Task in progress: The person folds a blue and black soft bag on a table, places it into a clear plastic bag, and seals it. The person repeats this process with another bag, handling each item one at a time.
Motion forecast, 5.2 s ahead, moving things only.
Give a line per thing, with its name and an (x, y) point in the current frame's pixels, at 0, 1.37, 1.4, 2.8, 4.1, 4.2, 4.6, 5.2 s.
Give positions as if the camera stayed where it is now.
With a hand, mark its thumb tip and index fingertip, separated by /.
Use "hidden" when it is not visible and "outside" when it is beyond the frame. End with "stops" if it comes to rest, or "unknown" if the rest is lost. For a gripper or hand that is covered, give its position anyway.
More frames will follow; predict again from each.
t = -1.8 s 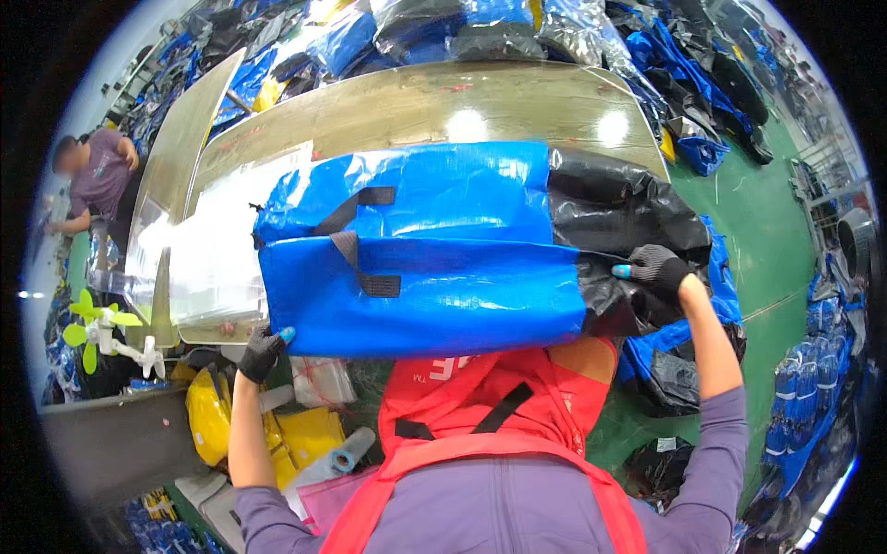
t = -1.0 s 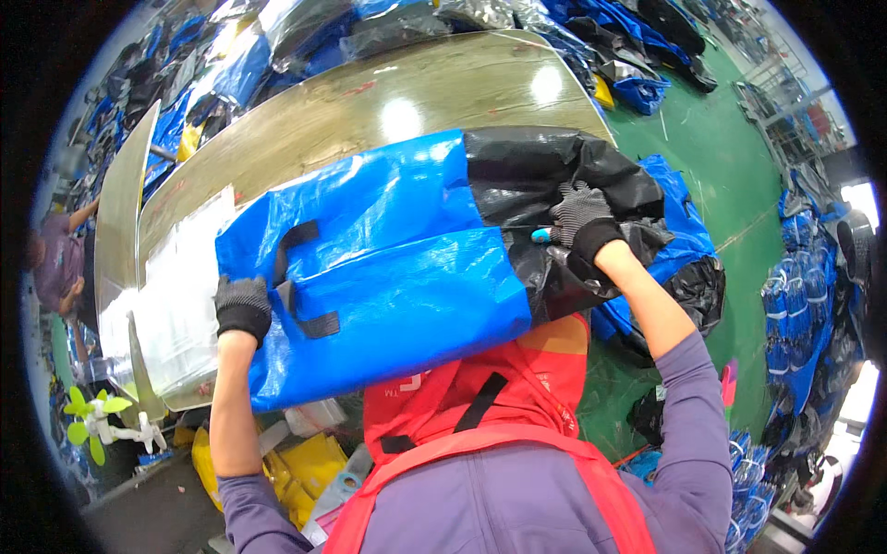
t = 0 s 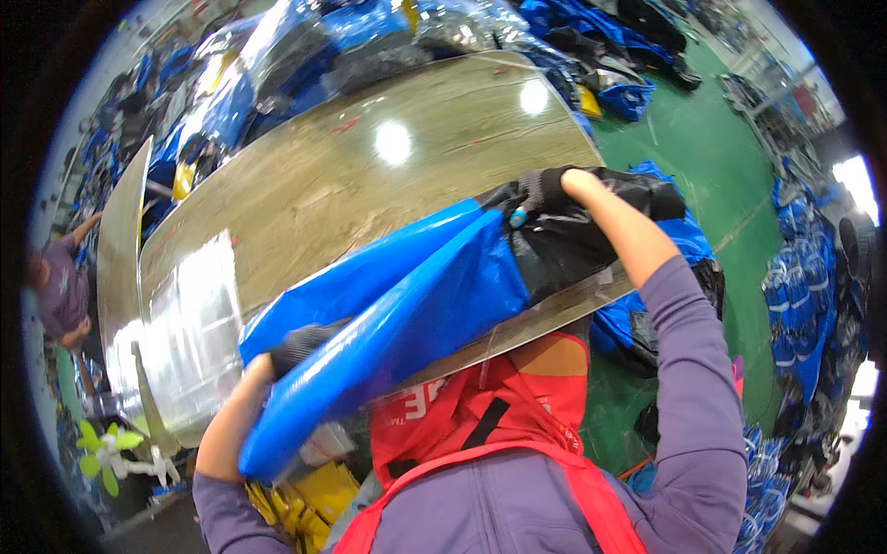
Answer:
blue and black soft bag: (443, 291) (453, 292) (454, 293) (457, 289) (344, 331) (341, 328) (339, 328) (329, 343)
left hand: (326, 377)/(345, 358) (473, 309)/(468, 253) (476, 306)/(470, 250) (531, 296)/(512, 232) (381, 327)/(369, 280) (377, 329)/(368, 287) (263, 350)/(228, 339) (196, 367)/(206, 340)
right hand: (517, 227)/(519, 211) (555, 216)/(542, 195) (552, 215)/(541, 196) (629, 258)/(639, 246) (377, 335)/(374, 283) (376, 302)/(381, 248) (346, 328)/(352, 266) (342, 350)/(329, 321)

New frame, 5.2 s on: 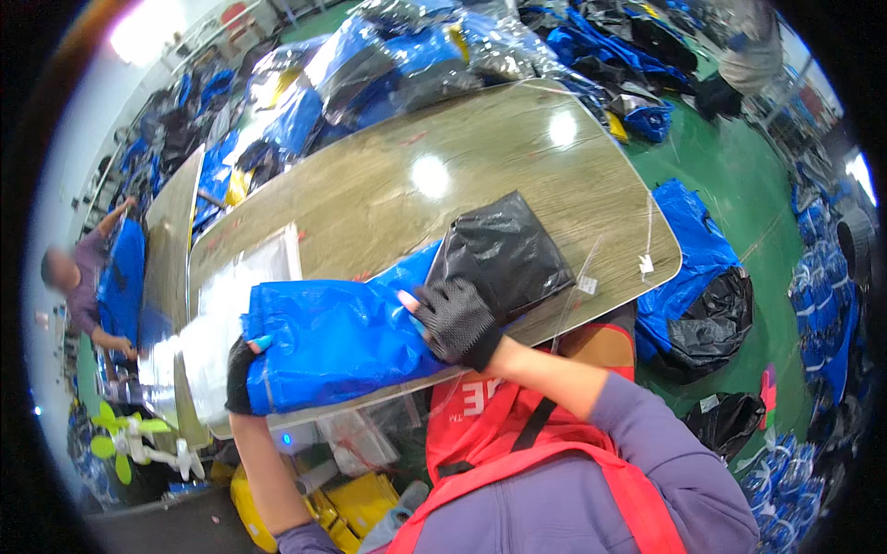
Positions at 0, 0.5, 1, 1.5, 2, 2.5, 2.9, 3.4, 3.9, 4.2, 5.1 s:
blue and black soft bag: (409, 316) (484, 263) (477, 264) (518, 312) (552, 286) (548, 335) (545, 337) (546, 289) (567, 300) (561, 299) (469, 370)
clear plastic bag: hidden hidden hidden hidden (363, 307) (363, 307) (363, 307) (386, 271) (391, 279) (392, 281) (443, 241)
left hand: (267, 328)/(277, 308) (533, 295)/(542, 244) (503, 305)/(522, 274) (511, 244)/(516, 225) (462, 338)/(450, 332) (535, 298)/(521, 241) (536, 302)/(540, 266) (462, 307)/(446, 295) (451, 296)/(443, 288) (444, 284)/(435, 278) (393, 335)/(378, 321)
right hand: (418, 326)/(408, 298) (443, 335)/(438, 300) (510, 286)/(510, 241) (569, 319)/(566, 279) (596, 283)/(586, 270) (581, 311)/(567, 290) (582, 311)/(570, 297) (594, 267)/(578, 258) (606, 271)/(593, 262) (594, 267)/(583, 261) (525, 308)/(520, 301)

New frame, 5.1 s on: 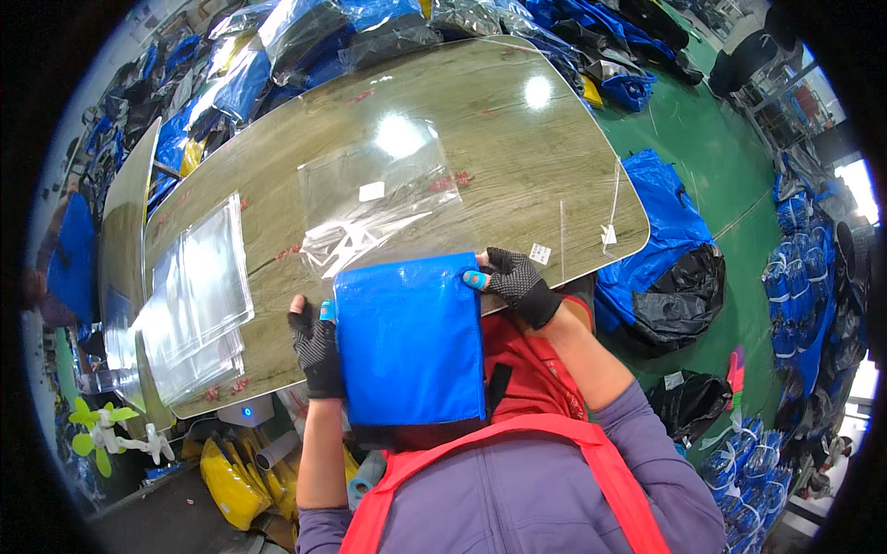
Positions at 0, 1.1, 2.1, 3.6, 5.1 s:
blue and black soft bag: (410, 343) (472, 341) (478, 337) (481, 348) (474, 356)
clear plastic bag: (381, 205) (464, 218) (479, 279) (481, 301) (472, 333)
left hand: (332, 307)/(317, 291) (397, 326)/(391, 309) (458, 415)/(442, 382) (438, 422)/(426, 378) (410, 346)/(411, 326)
right hand: (469, 278)/(466, 270) (529, 319)/(518, 305) (525, 382)/(530, 355) (526, 368)/(518, 338) (526, 350)/(510, 318)

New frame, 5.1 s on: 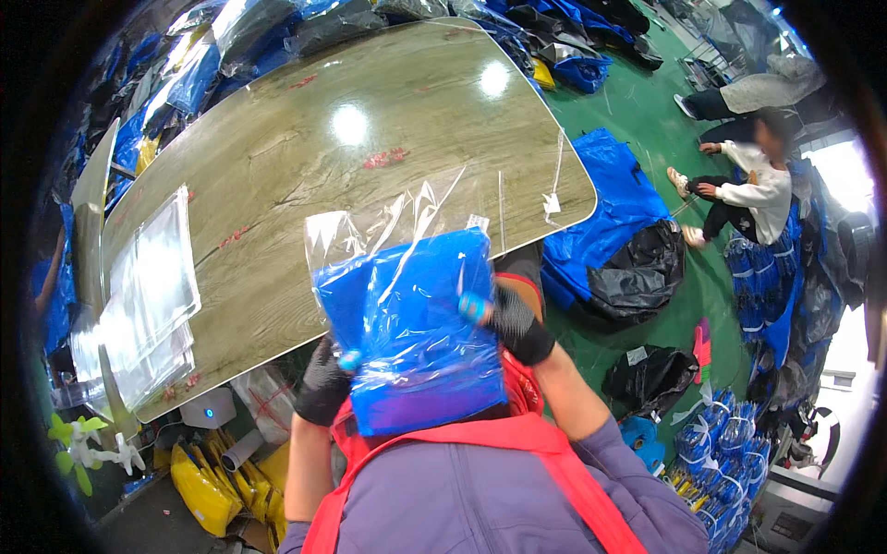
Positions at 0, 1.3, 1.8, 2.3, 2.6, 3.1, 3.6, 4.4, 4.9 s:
blue and black soft bag: (413, 332) (458, 351) (419, 304) (404, 324) (409, 325) (400, 322) (466, 259) (405, 330) (393, 326)
clear plastic bag: (407, 307) (457, 346) (419, 310) (404, 324) (408, 317) (398, 314) (458, 232) (399, 310) (388, 301)
left hand: (348, 325)/(351, 306) (379, 291)/(382, 247) (396, 287)/(376, 244) (343, 270)/(330, 239) (328, 242)/(327, 252) (326, 252)/(326, 253) (381, 142)/(393, 110) (320, 247)/(323, 230) (283, 214)/(306, 206)
right hand: (464, 321)/(449, 291) (450, 222)/(418, 228) (431, 289)/(420, 214) (459, 251)/(451, 234) (449, 213)/(449, 206) (436, 233)/(437, 226) (385, 143)/(370, 122) (422, 191)/(420, 189) (495, 120)/(507, 104)

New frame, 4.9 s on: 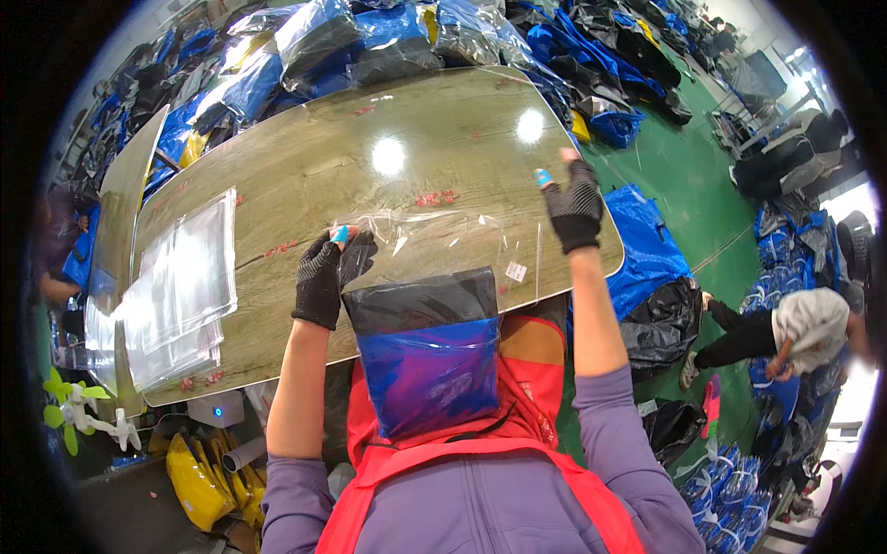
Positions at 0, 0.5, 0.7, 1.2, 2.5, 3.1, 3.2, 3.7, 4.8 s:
blue and black soft bag: (427, 356) (432, 356) (431, 355) (425, 353) (435, 353) (423, 350) (404, 291) hidden hidden
clear plastic bag: (425, 332) (430, 335) (430, 337) (423, 339) (437, 343) (424, 336) (404, 277) hidden hidden
blue and black soft bag: (647, 277) (647, 277) (647, 277) (647, 277) (647, 277) (647, 277) (647, 277) (628, 282) (425, 265)
left hand: (337, 236)/(357, 232) (350, 239)/(362, 231) (347, 241)/(364, 239) (319, 233)/(342, 228) (319, 330)/(320, 322) (368, 303)/(362, 276) (326, 220)/(332, 207) (575, 241)/(579, 228) (208, 219)/(240, 219)
right hand: (540, 175)/(552, 161) (372, 234)/(370, 219) (401, 174)/(409, 163) (509, 209)/(483, 205) (512, 319)/(484, 295) (568, 219)/(571, 208) (607, 243)/(609, 255) (558, 295)/(562, 287) (482, 325)/(472, 291)

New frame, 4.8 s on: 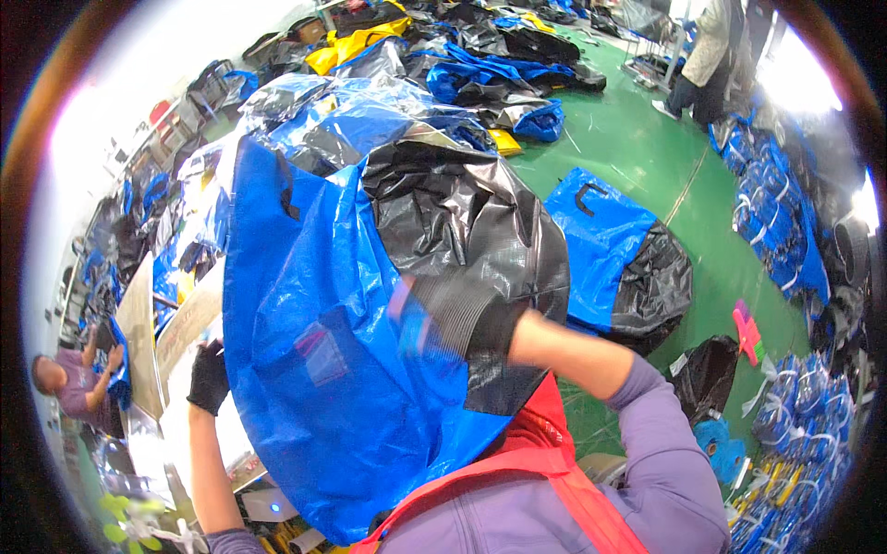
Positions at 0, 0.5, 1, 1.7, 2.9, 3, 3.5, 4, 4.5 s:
blue and black soft bag: (381, 319) (353, 329) (351, 325) (379, 327) (364, 324) (366, 322) (390, 319) (349, 321) (354, 341)
left hand: (210, 337)/(235, 331) (237, 366)/(231, 364) (246, 382)/(234, 386) (364, 332)/(350, 308) (487, 391)/(487, 379) (335, 349)/(323, 340) (242, 337)/(237, 339) (208, 374)/(202, 379) (243, 468)/(217, 446)
right hand: (434, 348)/(417, 324) (523, 213)/(523, 207) (477, 217)/(518, 203) (474, 229)/(494, 242) (425, 127)/(436, 113) (431, 151)/(435, 125) (506, 239)/(517, 238) (456, 225)/(445, 197) (445, 249)/(438, 206)

